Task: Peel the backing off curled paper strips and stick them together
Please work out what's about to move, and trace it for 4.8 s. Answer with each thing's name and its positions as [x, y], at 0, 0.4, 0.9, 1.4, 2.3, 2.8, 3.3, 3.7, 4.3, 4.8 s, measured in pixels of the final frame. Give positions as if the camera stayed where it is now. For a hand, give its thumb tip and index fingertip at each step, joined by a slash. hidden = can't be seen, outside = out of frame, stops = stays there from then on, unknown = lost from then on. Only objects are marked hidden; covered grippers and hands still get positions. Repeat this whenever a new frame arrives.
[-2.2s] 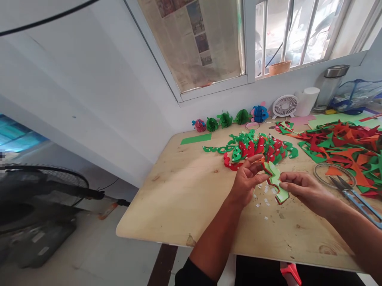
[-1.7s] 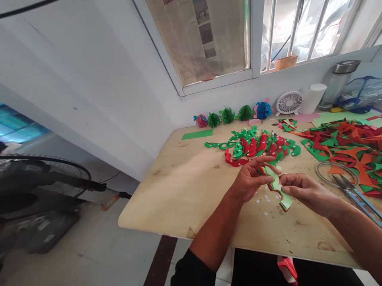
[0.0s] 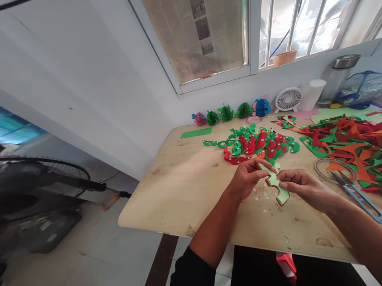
left hand: [270, 173]/[272, 169] [269, 174]/[271, 168] [269, 174]/[269, 168] [270, 174]/[270, 167] [263, 172]/[267, 168] [264, 171]/[267, 165] [264, 167]/[266, 165] [267, 166]/[265, 159] [272, 169]/[269, 160] [276, 174]/[268, 159]

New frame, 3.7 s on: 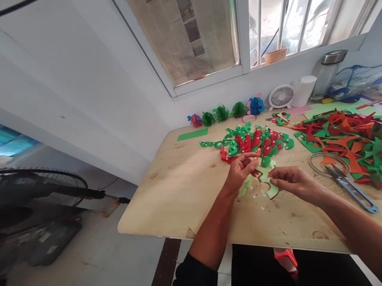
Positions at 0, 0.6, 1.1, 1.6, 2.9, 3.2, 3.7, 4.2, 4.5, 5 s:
light green layered paper cutout: [267, 179] [267, 178] [268, 175] [267, 177] [272, 161] [274, 160] [276, 158] stops
left hand: [261, 163]/[260, 156] [266, 166]/[264, 158] [270, 171]/[262, 157] [263, 163]/[261, 171] [280, 179]/[268, 171] [281, 179]/[272, 173] [279, 176]/[274, 169] [279, 176]/[277, 167] [277, 175]/[276, 168] [273, 173]/[272, 168]
right hand: [269, 181]/[268, 187] [268, 180]/[268, 186] [269, 176]/[267, 182] [268, 177]/[267, 183] [274, 164]/[273, 171] [277, 162]/[277, 169] stops

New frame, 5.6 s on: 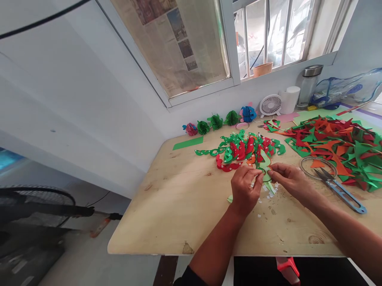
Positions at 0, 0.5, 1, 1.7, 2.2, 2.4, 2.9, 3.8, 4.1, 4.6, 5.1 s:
light green layered paper cutout: [265, 165] [262, 167] [263, 168] [263, 167] [263, 169] [263, 171] [262, 171] [258, 180] [264, 184] [268, 191] [269, 189]
left hand: [262, 175]/[264, 173] [262, 175]/[263, 174] [262, 176]/[263, 176] [263, 176]/[264, 176] [261, 176]/[264, 177] [261, 175]/[264, 177] [255, 174]/[258, 176] [255, 169]/[250, 164] [261, 175]/[257, 167] [261, 173]/[258, 172] [261, 175]/[263, 172]
right hand: [266, 172]/[270, 179] [266, 177]/[271, 183] [266, 178]/[271, 184] [266, 177]/[271, 184] [265, 178]/[273, 186] [265, 177]/[271, 184] [264, 175]/[265, 182] [261, 184]/[262, 190] [263, 179]/[268, 189] [262, 180]/[266, 189] [264, 176]/[267, 187]

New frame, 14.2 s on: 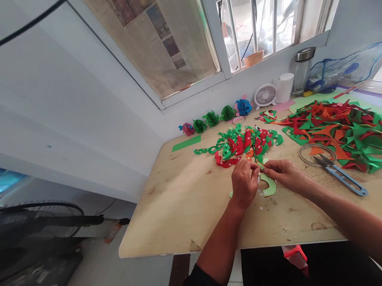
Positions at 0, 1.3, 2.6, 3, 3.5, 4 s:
left hand: [258, 168]/[259, 171] [259, 169]/[261, 172] [260, 169]/[262, 173] [251, 164]/[250, 164] [250, 162]/[251, 162] [263, 171]/[257, 164]

